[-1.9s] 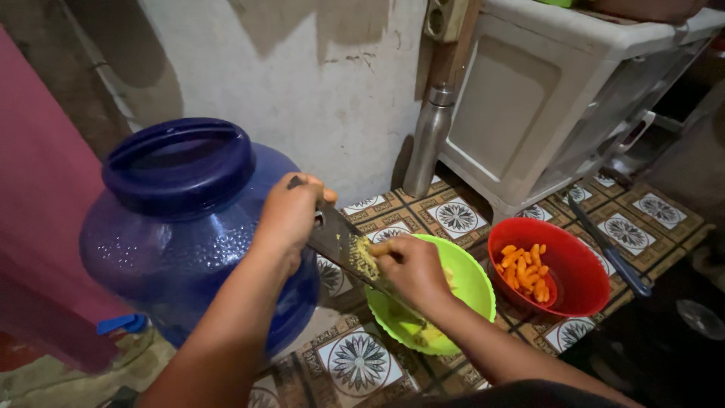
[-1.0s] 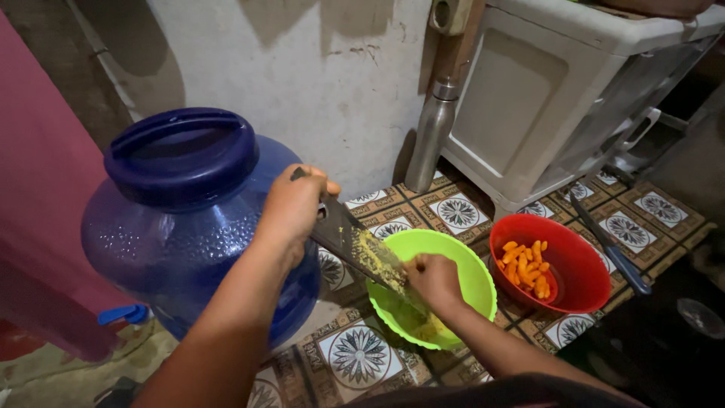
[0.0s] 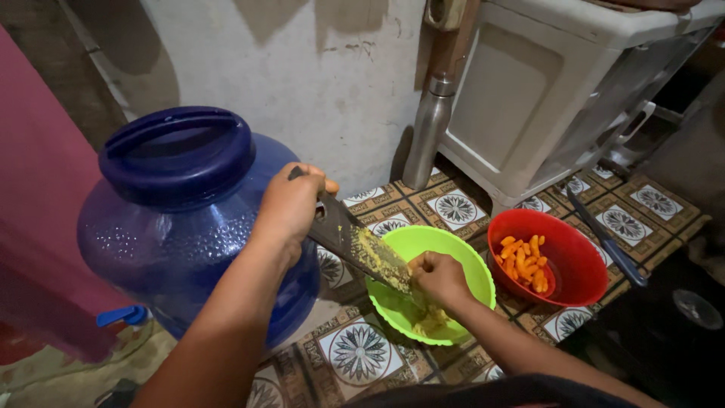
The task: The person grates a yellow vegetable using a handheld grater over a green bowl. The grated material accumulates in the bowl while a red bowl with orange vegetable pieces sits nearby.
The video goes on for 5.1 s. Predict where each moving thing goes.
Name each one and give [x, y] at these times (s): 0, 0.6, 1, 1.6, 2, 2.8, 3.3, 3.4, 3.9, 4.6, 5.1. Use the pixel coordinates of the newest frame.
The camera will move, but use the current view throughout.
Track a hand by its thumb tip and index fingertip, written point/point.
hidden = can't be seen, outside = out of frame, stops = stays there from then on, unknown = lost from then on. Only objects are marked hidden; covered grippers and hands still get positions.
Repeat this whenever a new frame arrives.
small yellow ginger piece: [409, 271] [397, 266] [394, 263] [396, 261] [396, 263] [370, 243] [404, 270] [403, 270] [400, 266] [394, 265] [393, 258]
right hand: [414, 271]/[413, 267] [400, 267]/[399, 263] [397, 267]/[394, 263] [398, 256]/[398, 255] [396, 256]/[393, 255] [384, 253]/[383, 251] [411, 272]/[409, 269] [408, 270]/[406, 268] [404, 268]/[402, 268] [399, 266]/[399, 265] [396, 260]/[397, 259]

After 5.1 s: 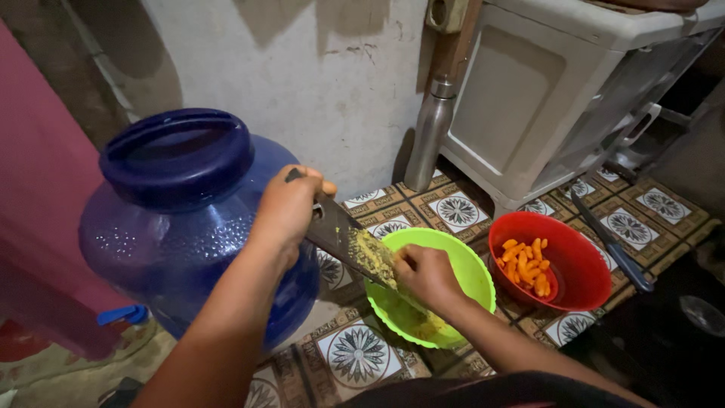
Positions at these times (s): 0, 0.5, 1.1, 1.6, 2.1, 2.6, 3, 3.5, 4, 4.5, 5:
dark flat handheld grater: [351, 246] [350, 245] [350, 247] [349, 249] [351, 248] [352, 247] [352, 243] [357, 235] [354, 232] [361, 237] [363, 237]
small yellow ginger piece: hidden hidden hidden hidden hidden [394, 250] [377, 244] [381, 249] [364, 233] [396, 231] [424, 263]
left hand: [315, 177]/[323, 180] [316, 180]/[324, 182] [317, 180]/[323, 181] [314, 173]/[324, 183] [318, 180]/[325, 181] [316, 177]/[324, 180] [320, 176]/[328, 179] [325, 175]/[332, 176] [329, 184]/[333, 174] stops
right hand: [395, 262]/[397, 261] [396, 261]/[399, 262] [400, 266]/[401, 266] [404, 273]/[405, 273] [445, 287]/[440, 270] [395, 251]/[391, 245] [376, 248]/[374, 237] [383, 242]/[380, 243] [366, 238]/[363, 231] [397, 225]/[389, 223] [427, 261]/[426, 259]

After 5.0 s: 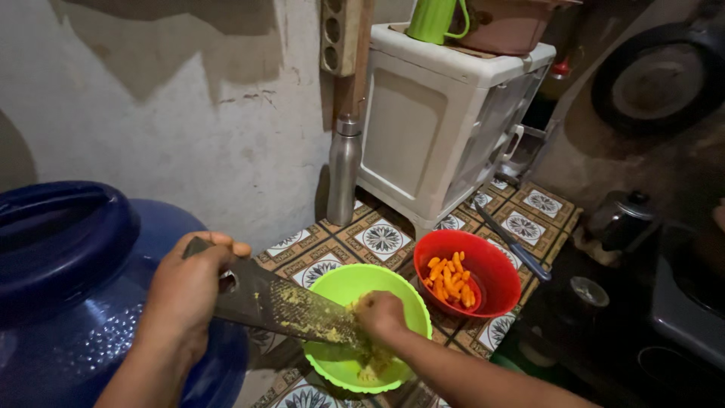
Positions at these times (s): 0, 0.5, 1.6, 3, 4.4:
small yellow ginger piece: [356, 307] [322, 284] [336, 306] [279, 292] [327, 305]
left hand: [227, 257]/[230, 244] [230, 260]/[233, 246] [230, 258]/[233, 244] [221, 255]/[223, 241] [217, 244]/[231, 246]
right hand: [359, 305]/[358, 303] [325, 290]/[318, 285] [333, 301]/[335, 304] [296, 295]/[294, 296] [323, 306]/[324, 310]

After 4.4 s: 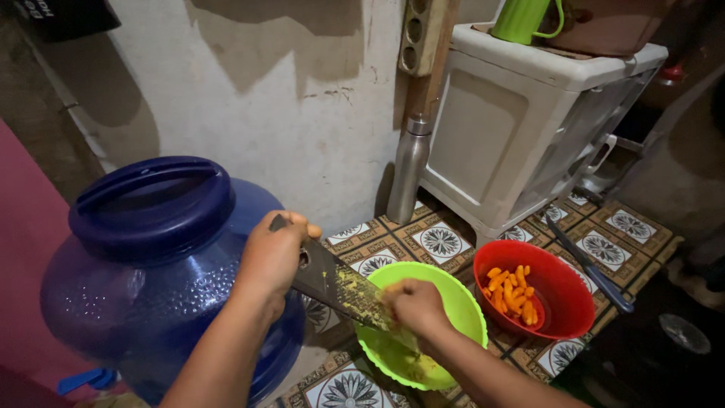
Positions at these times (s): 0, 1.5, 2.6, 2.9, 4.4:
small yellow ginger piece: [386, 296] [402, 310] [363, 293] [404, 312] [393, 309]
right hand: [382, 296]/[383, 301] [393, 313]/[394, 314] [372, 297]/[369, 299] [396, 314]/[400, 321] [385, 303]/[390, 312]

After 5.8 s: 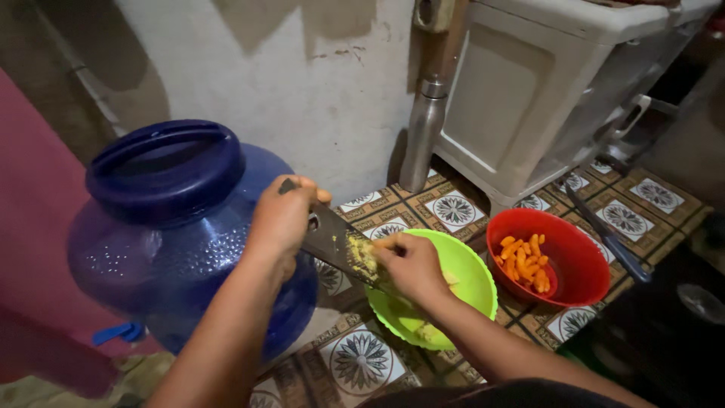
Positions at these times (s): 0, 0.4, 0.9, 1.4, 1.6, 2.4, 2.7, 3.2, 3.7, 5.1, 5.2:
small yellow ginger piece: [370, 247] [377, 255] [376, 253] [415, 266] [366, 236] [377, 259] [383, 262] [403, 274] [406, 278] [396, 265] [405, 271]
right hand: [378, 254]/[379, 258] [385, 260]/[382, 261] [385, 260]/[382, 259] [407, 271]/[406, 265] [372, 245]/[370, 237] [385, 264]/[383, 256] [383, 263]/[384, 258] [399, 275]/[403, 277] [403, 276]/[406, 277] [398, 270]/[396, 273] [404, 269]/[403, 269]

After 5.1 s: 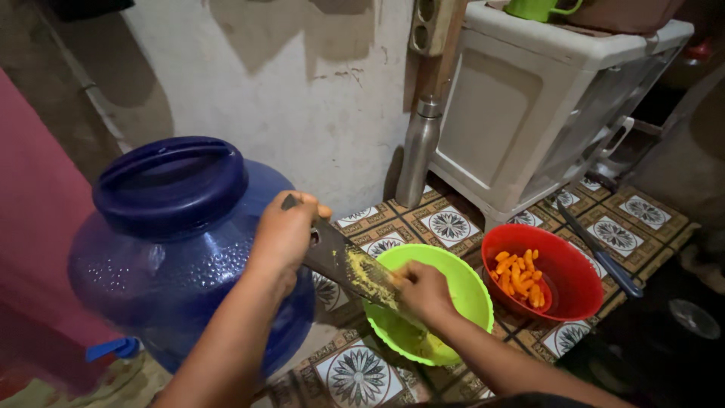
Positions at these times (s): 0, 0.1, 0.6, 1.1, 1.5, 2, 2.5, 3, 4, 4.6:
small yellow ginger piece: [394, 279] [403, 285] [402, 285] [403, 285] [387, 273] [374, 265] [406, 288] [359, 263] [366, 263] [388, 275]
right hand: [397, 283]/[394, 287] [402, 282]/[402, 282] [400, 283]/[399, 283] [400, 282]/[400, 285] [387, 275]/[387, 279] [379, 268]/[379, 268] [409, 290]/[407, 291] [374, 269]/[372, 266] [376, 269]/[374, 266] [392, 276]/[393, 278]

